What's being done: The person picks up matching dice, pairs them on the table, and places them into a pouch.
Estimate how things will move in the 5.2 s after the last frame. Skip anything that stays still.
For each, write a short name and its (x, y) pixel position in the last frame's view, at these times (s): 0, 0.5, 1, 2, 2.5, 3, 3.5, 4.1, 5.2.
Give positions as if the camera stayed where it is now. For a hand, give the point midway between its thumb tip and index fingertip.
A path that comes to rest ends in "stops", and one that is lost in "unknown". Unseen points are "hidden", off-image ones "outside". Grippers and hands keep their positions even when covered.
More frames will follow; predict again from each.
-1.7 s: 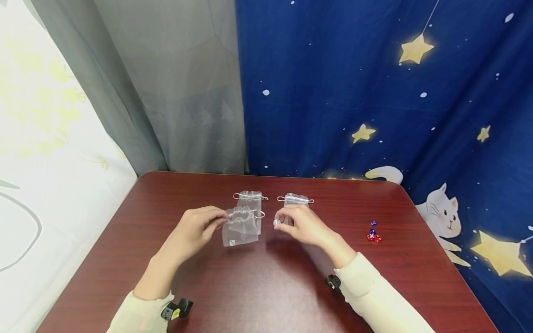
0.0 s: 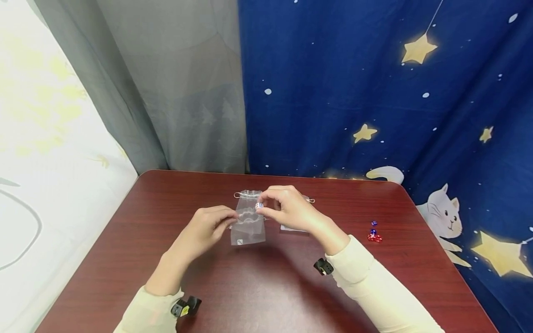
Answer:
sheer white drawstring pouch: (248, 228) (250, 230) (246, 229) (246, 220) (245, 215) (218, 216) (192, 216) (192, 208) (198, 206)
left hand: (232, 221) (234, 221) (233, 220) (218, 208) (198, 202) (170, 202) (147, 198) (154, 185) (202, 205)
right hand: (252, 210) (248, 214) (250, 218) (265, 200) (277, 199) (255, 199) (224, 204) (217, 194) (251, 196)

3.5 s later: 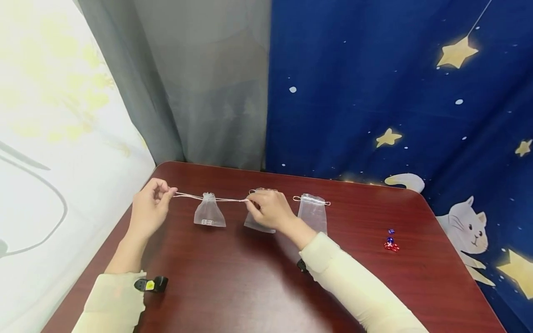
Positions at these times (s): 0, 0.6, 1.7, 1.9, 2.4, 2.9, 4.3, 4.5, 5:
sheer white drawstring pouch: (209, 212) (209, 203) (219, 203) (215, 207) stops
left hand: (166, 191) (173, 178) (219, 201) (228, 205) (248, 225) (251, 239) stops
right hand: (243, 202) (235, 191) (270, 195) (277, 197) (290, 202) (297, 208) (385, 230) stops

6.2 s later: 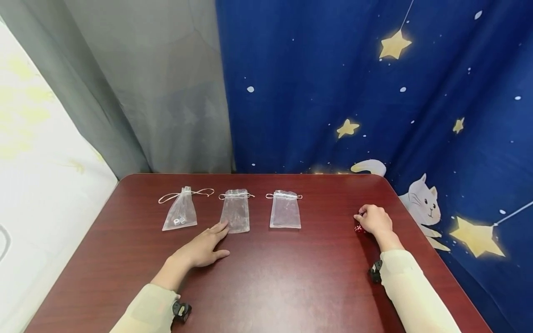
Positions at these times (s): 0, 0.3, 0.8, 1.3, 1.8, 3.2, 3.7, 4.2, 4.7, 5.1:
blue die: hidden hidden hidden hidden (324, 208) (267, 238) (258, 250) stops
right hand: (354, 216) (354, 217) (350, 213) (335, 207) (318, 210) (260, 242) (250, 255) (250, 255) (263, 238) (278, 230)

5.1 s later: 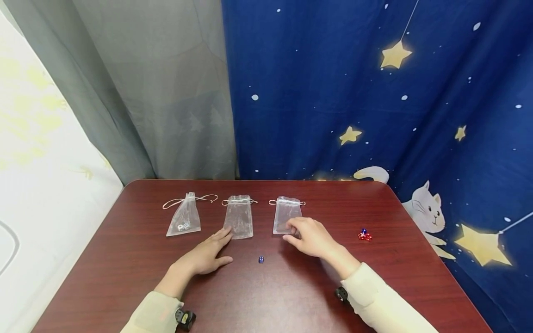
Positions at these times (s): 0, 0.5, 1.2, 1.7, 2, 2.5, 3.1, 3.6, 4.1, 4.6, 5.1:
blue die: (364, 231) (364, 231) hidden hidden hidden hidden hidden hidden hidden hidden (333, 216)
right hand: (281, 235) (297, 232) (325, 226) (346, 221) (355, 220) (358, 227) (357, 231) (356, 229) (351, 219) (339, 217) (326, 219)

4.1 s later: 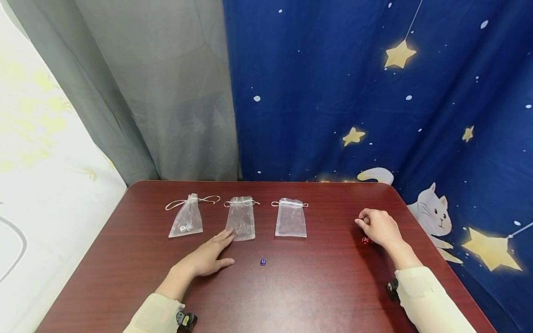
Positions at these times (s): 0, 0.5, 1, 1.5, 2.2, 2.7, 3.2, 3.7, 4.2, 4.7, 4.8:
blue die: hidden hidden (335, 218) (322, 224) (304, 235) (293, 249) (287, 256) stops
right hand: (355, 222) (342, 219) (329, 221) (315, 227) (296, 239) (284, 254) (279, 262) (276, 263) (277, 257) (271, 242) (271, 240)

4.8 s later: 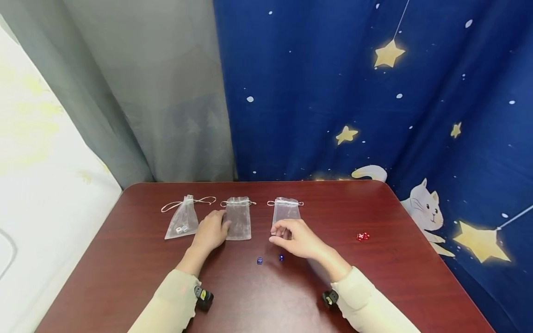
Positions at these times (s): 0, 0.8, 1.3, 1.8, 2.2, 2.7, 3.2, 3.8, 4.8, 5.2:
sheer white drawstring pouch: (238, 218) (236, 221) (247, 216) (255, 214) (259, 213) (255, 210) (256, 218) (243, 223) (235, 227) (237, 230)
left hand: (222, 217) (223, 215) (232, 210) (240, 209) (244, 213) (232, 208) (235, 212) (220, 211) (213, 216) (216, 218)
right hand: (267, 238) (268, 228) (270, 215) (269, 201) (267, 201) (267, 205) (262, 213) (256, 228) (251, 265) (252, 265)

